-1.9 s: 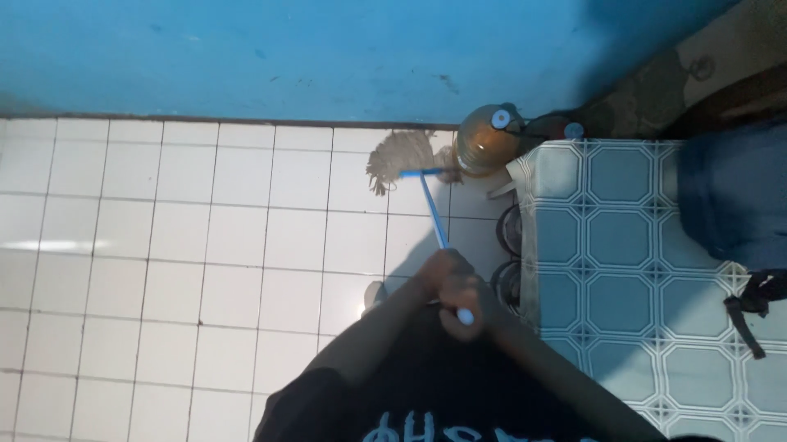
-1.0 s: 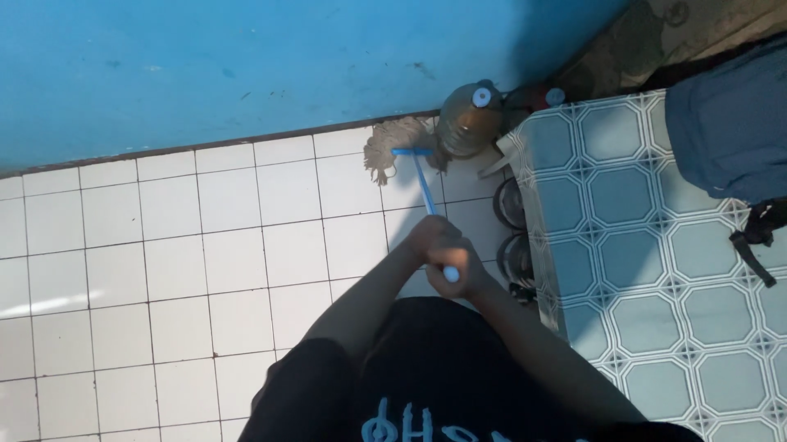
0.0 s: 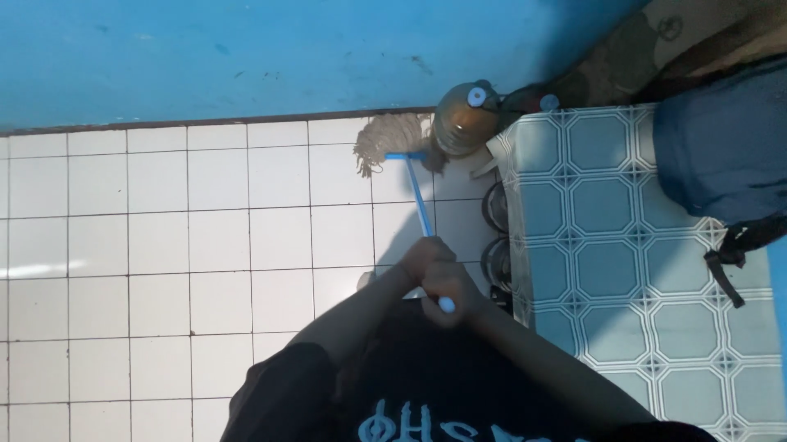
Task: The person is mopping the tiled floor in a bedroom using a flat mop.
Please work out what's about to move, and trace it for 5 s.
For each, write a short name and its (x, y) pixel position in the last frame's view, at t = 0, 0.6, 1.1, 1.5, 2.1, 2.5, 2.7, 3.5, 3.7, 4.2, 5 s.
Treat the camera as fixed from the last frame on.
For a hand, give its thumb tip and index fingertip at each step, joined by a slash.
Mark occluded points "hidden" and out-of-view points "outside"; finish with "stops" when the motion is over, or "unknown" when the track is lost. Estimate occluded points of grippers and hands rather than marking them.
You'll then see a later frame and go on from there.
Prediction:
string mop with blue handle: (406, 156) (410, 167) (409, 163) (410, 180) (400, 174) (386, 192) (378, 169) (340, 205) (336, 185) (332, 208) (364, 203)
left hand: (453, 272)/(445, 267) (463, 274)/(460, 270) (470, 284)/(458, 283) (471, 285)/(462, 288) (456, 267)/(446, 270) (438, 286)/(432, 288) (435, 272)/(425, 269) (387, 304)/(382, 299) (381, 298)/(375, 295) (385, 319)/(380, 317) (421, 300)/(413, 301)
right hand: (423, 304)/(440, 303) (460, 308)/(464, 304) (446, 327)/(463, 327) (457, 340)/(473, 336) (427, 308)/(438, 312) (415, 340)/(429, 339) (398, 306)/(412, 309) (337, 367)/(356, 360) (328, 353)/(346, 344) (329, 376)/(347, 372) (374, 349)/(386, 351)

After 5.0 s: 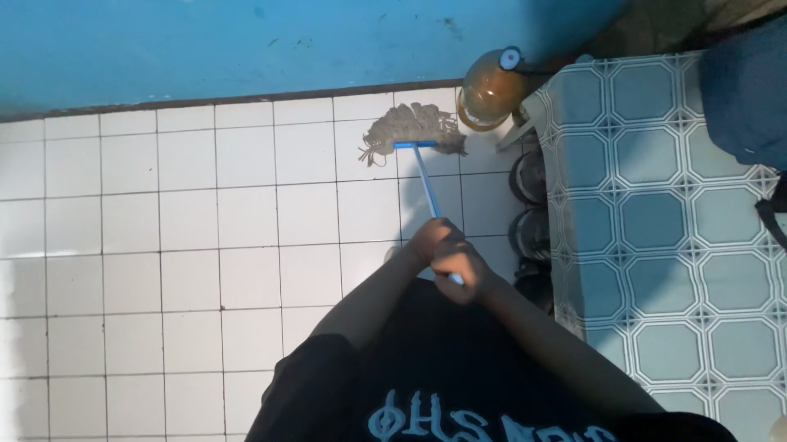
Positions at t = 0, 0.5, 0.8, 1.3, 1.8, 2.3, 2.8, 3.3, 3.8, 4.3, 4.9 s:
string mop with blue handle: (414, 145) (434, 181) (440, 156) (457, 191) (456, 160) (474, 192) (473, 159) (472, 197) (467, 180) (452, 257) (444, 260)
left hand: (468, 247)/(459, 249) (489, 287)/(479, 287) (496, 252)/(487, 253) (516, 294)/(505, 296) (503, 277)/(491, 274) (526, 296)/(515, 298) (507, 265)/(499, 269) (518, 305)/(510, 303) (511, 281)/(503, 280) (501, 358)/(495, 355) (481, 363)/(476, 357)
right hand: (431, 282)/(443, 286) (482, 332)/(495, 328) (477, 288)/(488, 290) (504, 345)/(515, 346) (493, 317)/(501, 316) (520, 342)/(528, 343) (493, 311)/(505, 314) (523, 364)/(540, 360) (500, 327)/(513, 329) (497, 437)/(511, 429) (467, 431)/(480, 426)

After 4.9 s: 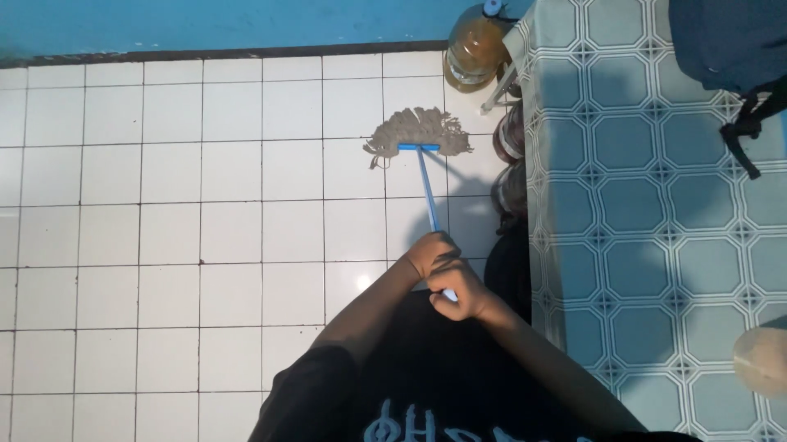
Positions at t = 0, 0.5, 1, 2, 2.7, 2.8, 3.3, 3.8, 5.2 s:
string mop with blue handle: (419, 147) (410, 199) (413, 171) (428, 189) (460, 255) (462, 250) (471, 276) (466, 253) (424, 299)
left hand: (455, 264)/(451, 260) (465, 311)/(457, 301) (459, 277)/(454, 272) (478, 291)/(470, 285) (518, 357)/(506, 350) (516, 346)/(505, 339) (525, 380)/(514, 373) (520, 354)/(509, 348) (467, 408)/(459, 402)
right hand: (435, 299)/(448, 295) (443, 344)/(457, 339) (438, 315)/(450, 312) (465, 328)/(478, 325) (522, 424)/(539, 412) (520, 410)/(535, 400) outside (529, 423)/(544, 413) outside

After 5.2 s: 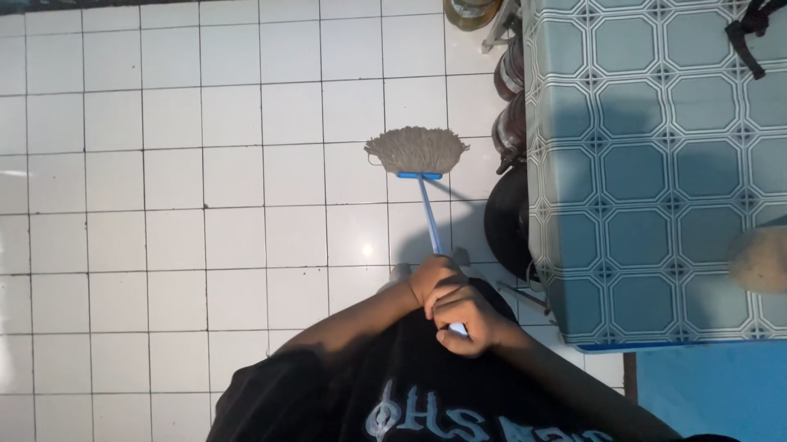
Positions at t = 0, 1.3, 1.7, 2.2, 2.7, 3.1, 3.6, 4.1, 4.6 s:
string mop with blue handle: (419, 176) (395, 161) (393, 187) (408, 175) (435, 225) (446, 224) (455, 234) (460, 255) (465, 261)
left hand: (463, 292)/(455, 288) (433, 281)/(428, 275) (436, 308)/(432, 301) (453, 281)/(447, 274) (489, 330)/(486, 318) (497, 323)/(492, 313) (509, 334)/(502, 324) (515, 362)/(505, 354) (515, 361)/(503, 355)
right hand: (440, 334)/(453, 329) (397, 318)/(413, 314) (403, 350)/(420, 347) (427, 322)/(442, 316) (480, 375)/(492, 367) (493, 379)/(508, 367) (508, 387)/(520, 381) (521, 438)/(536, 421) (519, 429)/(534, 421)

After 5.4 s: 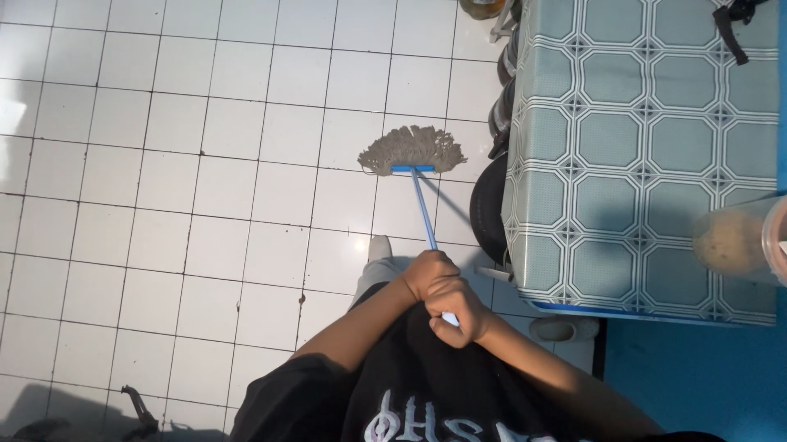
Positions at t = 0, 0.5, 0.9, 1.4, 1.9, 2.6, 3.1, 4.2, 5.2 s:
string mop with blue handle: (413, 169) (411, 181) (414, 170) (408, 191) (390, 184) (354, 202) (335, 252) (337, 267) (371, 314)
left hand: (456, 288)/(446, 281) (456, 295)/(451, 290) (458, 289)/(443, 285) (455, 307)/(447, 301) (429, 302)/(414, 298) (386, 315)/(377, 313) (364, 363)/(358, 356) (367, 387)/(360, 377) (416, 427)/(412, 417)
right hand: (437, 325)/(452, 318) (434, 341)/(454, 329) (434, 330)/(451, 322) (428, 351)/(445, 340) (386, 342)/(406, 338) (331, 364)/(348, 360) (298, 413)/(318, 411) outside/(325, 435) outside

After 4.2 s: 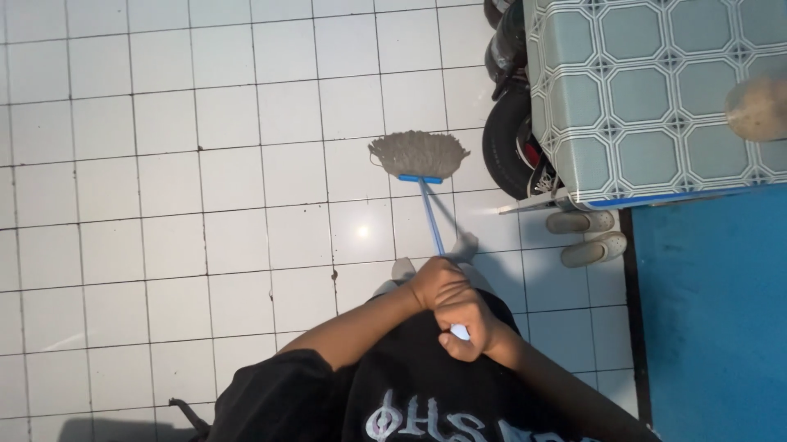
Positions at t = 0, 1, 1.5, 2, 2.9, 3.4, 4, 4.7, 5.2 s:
string mop with blue handle: (421, 179) (464, 219) (480, 214) (498, 250) (512, 262) (502, 258) (474, 269) (436, 328) (429, 319)
left hand: (467, 297)/(456, 291) (520, 327)/(513, 319) (528, 309)/(522, 303) (554, 353)/(546, 349) (563, 358)/(552, 354) (555, 362)/(544, 358) (533, 363)/(522, 357) (504, 426)/(488, 422) (486, 420)/(479, 414)
right hand: (444, 337)/(460, 328) (526, 376)/(541, 365) (544, 364)/(558, 357) (580, 426)/(591, 411) (591, 428)/(599, 412) (580, 429)/(592, 418) (539, 434)/(550, 421) outside outside

